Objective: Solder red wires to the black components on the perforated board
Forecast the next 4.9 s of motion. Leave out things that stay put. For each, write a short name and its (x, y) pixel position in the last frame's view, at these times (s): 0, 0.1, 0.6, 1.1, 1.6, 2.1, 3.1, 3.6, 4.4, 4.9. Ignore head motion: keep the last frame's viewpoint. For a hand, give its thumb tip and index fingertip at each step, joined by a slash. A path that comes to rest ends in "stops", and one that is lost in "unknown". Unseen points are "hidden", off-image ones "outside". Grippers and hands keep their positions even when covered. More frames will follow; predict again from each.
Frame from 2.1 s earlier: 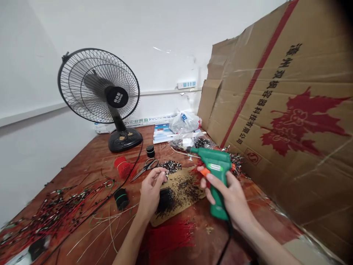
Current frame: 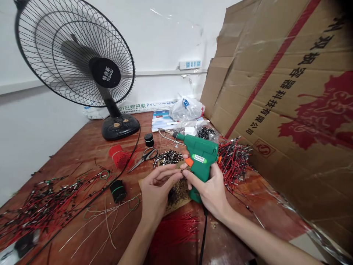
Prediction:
green soldering gun: (201, 159) (201, 159) (201, 158) (198, 157) (199, 157) (225, 143) (251, 196) (251, 195) (241, 202) (241, 200)
left hand: (181, 174)/(175, 166) (181, 174)/(175, 165) (182, 177)/(180, 171) (182, 176)/(181, 173) (184, 178)/(181, 173) (188, 184)/(188, 182) (190, 187)/(189, 188) (188, 187)/(187, 184) (178, 186)/(176, 176) (167, 190)/(166, 191)
right hand: (185, 171)/(192, 162) (185, 171)/(192, 162) (185, 169)/(193, 163) (185, 169)/(191, 162) (186, 168)/(189, 160) (212, 155)/(210, 147) (242, 200)/(235, 192) (240, 199)/(233, 192) (235, 208)/(226, 199) (234, 206)/(224, 197)

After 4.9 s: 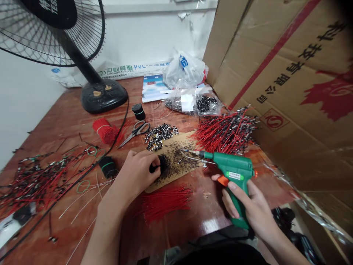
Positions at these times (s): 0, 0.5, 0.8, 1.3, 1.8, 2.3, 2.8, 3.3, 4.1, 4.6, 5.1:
green soldering gun: (236, 174) (234, 173) (234, 172) (244, 189) (245, 190) (244, 190) (246, 189) (246, 192) hidden hidden hidden
short black wire: hidden hidden (171, 156) (177, 162) stops
left hand: (158, 166)/(158, 167) (159, 165)/(160, 165) (169, 162)/(173, 161) (181, 162)/(177, 161) (181, 162)/(178, 163) (182, 163)/(179, 163) (174, 162)/(172, 164) (176, 168)/(176, 167) stops
right hand: (228, 182)/(218, 171) (228, 183)/(217, 174) (229, 183)/(217, 172) (238, 199)/(229, 193) (238, 204)/(231, 202) (238, 201)/(238, 209) (239, 200)/(234, 209) (233, 200)/(227, 196) unknown

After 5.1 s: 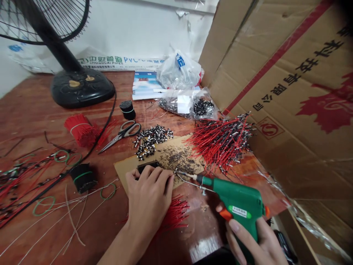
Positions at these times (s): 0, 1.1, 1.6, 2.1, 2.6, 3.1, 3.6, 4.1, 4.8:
green soldering gun: hidden (238, 202) (237, 201) (238, 200) (238, 203) (237, 202) (242, 203) (247, 204) (247, 199)

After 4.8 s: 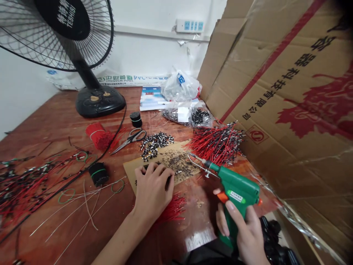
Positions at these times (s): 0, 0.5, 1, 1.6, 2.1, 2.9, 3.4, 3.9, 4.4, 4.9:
green soldering gun: (237, 194) (242, 193) (242, 196) (242, 195) (239, 195) (238, 205) (238, 206) (243, 204) (235, 196) (235, 199)
short red wire: hidden hidden hidden (170, 199) (175, 174) (177, 172) (174, 174) stops
left hand: (173, 174)/(173, 176) (178, 173)/(176, 175) (174, 198)/(175, 193) (169, 199)/(168, 200) (171, 175)/(174, 176) (174, 173)/(171, 175) (172, 174)/(170, 176) (174, 175)/(172, 176) (172, 179)/(171, 177) (164, 181)/(172, 171)
right hand: (228, 204)/(219, 192) (231, 205)/(221, 193) (232, 207)/(221, 193) (232, 206)/(220, 192) (228, 204)/(218, 190) (233, 218)/(228, 217) (232, 219)/(231, 222) (234, 215)/(228, 213) (225, 208)/(220, 205) (224, 210)/(218, 203)

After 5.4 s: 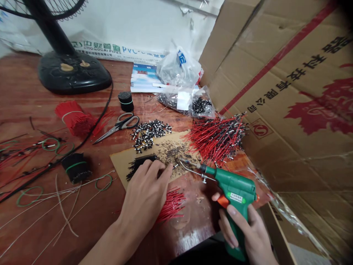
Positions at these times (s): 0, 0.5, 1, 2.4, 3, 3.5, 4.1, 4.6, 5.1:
left hand: (163, 176)/(171, 167) (168, 172)/(170, 171) (170, 172)/(171, 171) (170, 171)/(169, 176) stops
right hand: (226, 207)/(215, 197) (227, 208)/(216, 199) (227, 208)/(218, 201) (227, 208)/(219, 202) (227, 209)/(217, 199) (227, 209)/(216, 196) (227, 210)/(217, 202) (225, 209)/(218, 204) (226, 210)/(220, 205)

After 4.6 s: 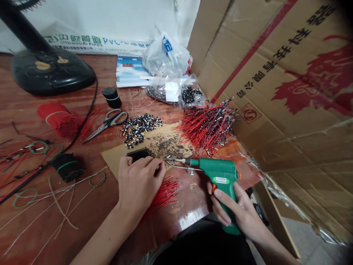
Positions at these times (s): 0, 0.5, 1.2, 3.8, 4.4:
green soldering gun: (221, 178) (222, 179) (219, 180) outside (211, 112)
left hand: (161, 162)/(161, 165) (161, 162)/(161, 166) (162, 161)/(160, 164) (129, 134)/(125, 135) (136, 139)/(136, 139)
right hand: (215, 192)/(210, 189) (216, 193)/(211, 189) (215, 193)/(213, 194) outside (194, 125)/(176, 126)

